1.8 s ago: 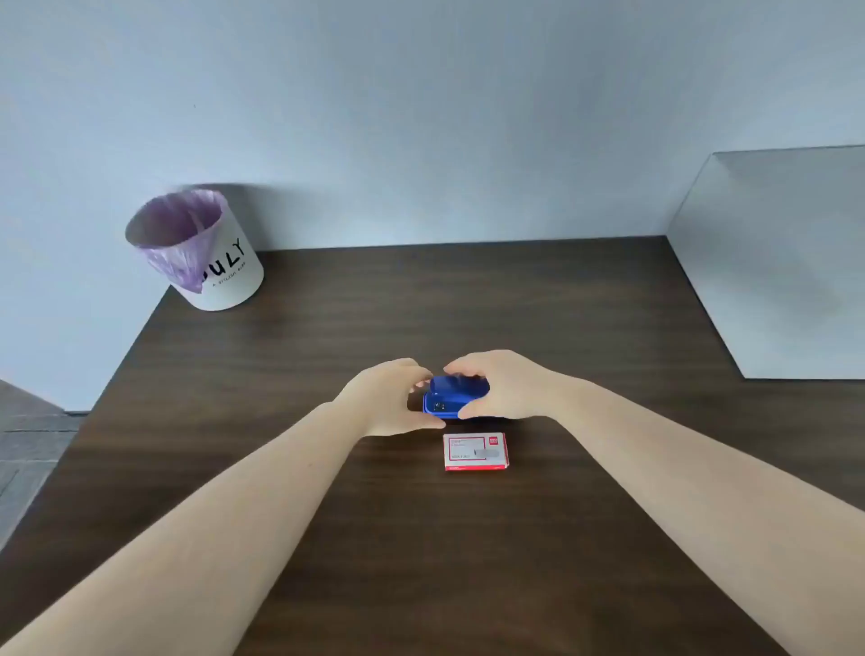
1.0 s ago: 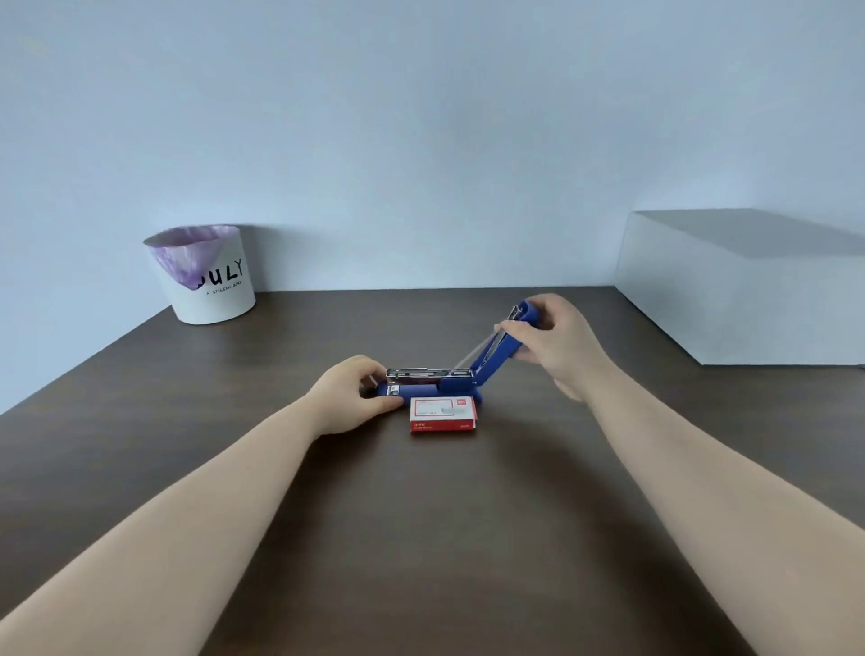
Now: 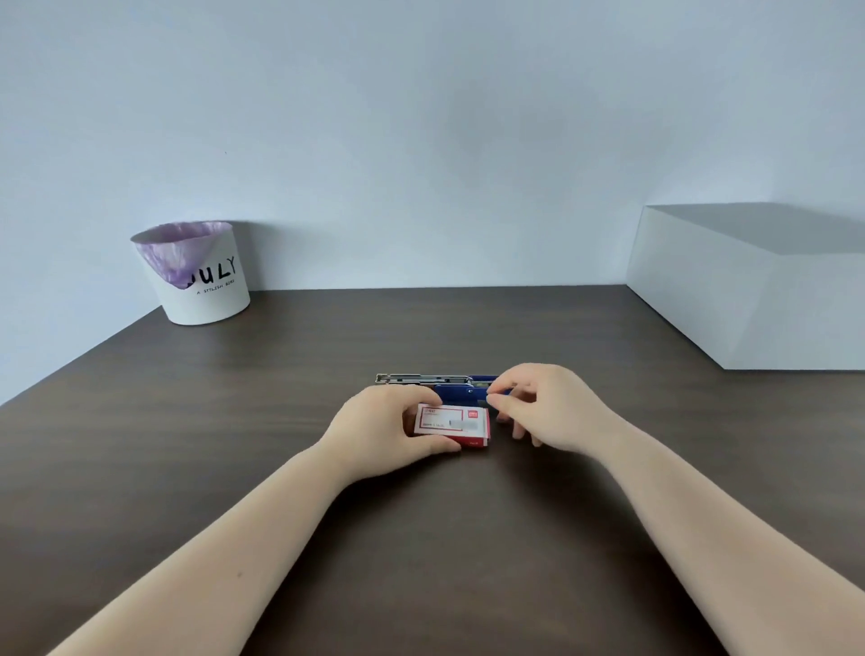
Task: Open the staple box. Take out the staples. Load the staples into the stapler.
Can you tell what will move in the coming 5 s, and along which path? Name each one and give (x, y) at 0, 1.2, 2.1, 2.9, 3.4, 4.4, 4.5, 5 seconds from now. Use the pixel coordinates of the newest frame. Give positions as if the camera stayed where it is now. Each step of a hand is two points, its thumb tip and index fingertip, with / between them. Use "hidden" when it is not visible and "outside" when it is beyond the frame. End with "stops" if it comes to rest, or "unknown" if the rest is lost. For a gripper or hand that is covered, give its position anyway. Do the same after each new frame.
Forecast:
blue stapler: (453, 388) (453, 388) (453, 388) (453, 388) (453, 388) (453, 388) (453, 388) (431, 394)
red and white staple box: (453, 423) (434, 407) (433, 419) (432, 423) (430, 425) (432, 432) stops
small strip of metal staples: hidden (466, 413) (486, 429) (510, 396) (501, 392) (484, 386) (480, 388) (446, 365)
left hand: (463, 442)/(448, 401) (435, 428)/(421, 390) (428, 439)/(418, 401) (430, 442)/(422, 407) (432, 445)/(419, 410) (434, 462)/(429, 404) (431, 461)/(428, 401) (369, 401)/(379, 373)
right hand: (493, 394)/(488, 397) (485, 435)/(478, 401) (481, 420)/(468, 407) (515, 396)/(509, 401) (508, 395)/(498, 394) (494, 386)/(482, 386) (490, 388)/(477, 388) (453, 360)/(445, 363)

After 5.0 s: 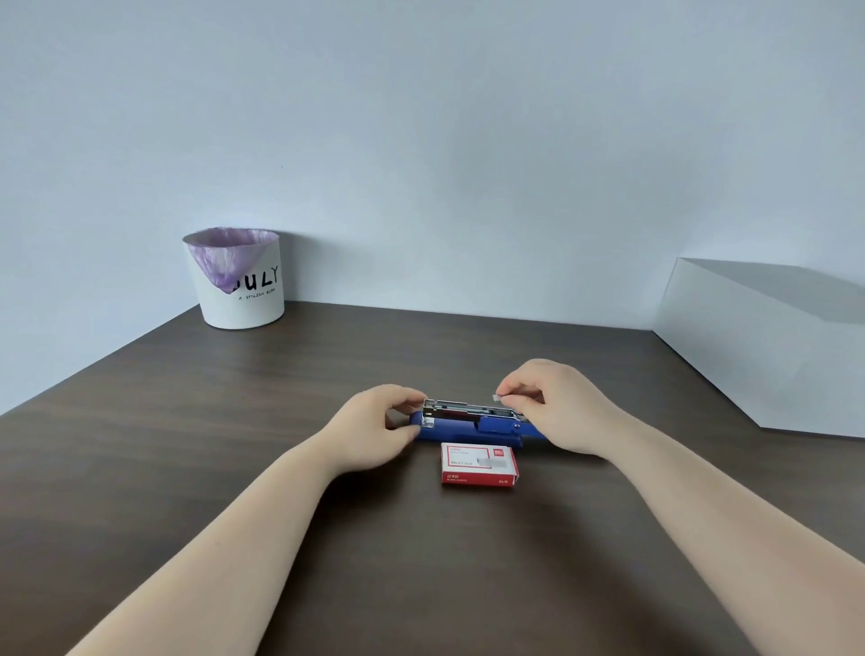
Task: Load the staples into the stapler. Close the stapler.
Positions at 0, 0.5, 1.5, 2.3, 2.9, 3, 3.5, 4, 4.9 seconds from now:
small strip of metal staples: (497, 398) (473, 409) (470, 408) (474, 409) (475, 410) hidden hidden hidden hidden
left hand: (415, 426)/(424, 398) (433, 431)/(436, 407) (433, 431)/(435, 410) (432, 430)/(434, 409) (432, 430)/(431, 412) (432, 430)/(431, 412) (434, 430)/(434, 412) (434, 431)/(431, 415) (400, 421)/(399, 408)
right hand: (506, 393)/(496, 395) (481, 401)/(472, 402) (479, 406)/(470, 407) (484, 410)/(475, 412) (484, 408)/(484, 425) (475, 410)/(474, 428) (486, 412)/(489, 393) (531, 380)/(529, 342) (496, 410)/(486, 397)

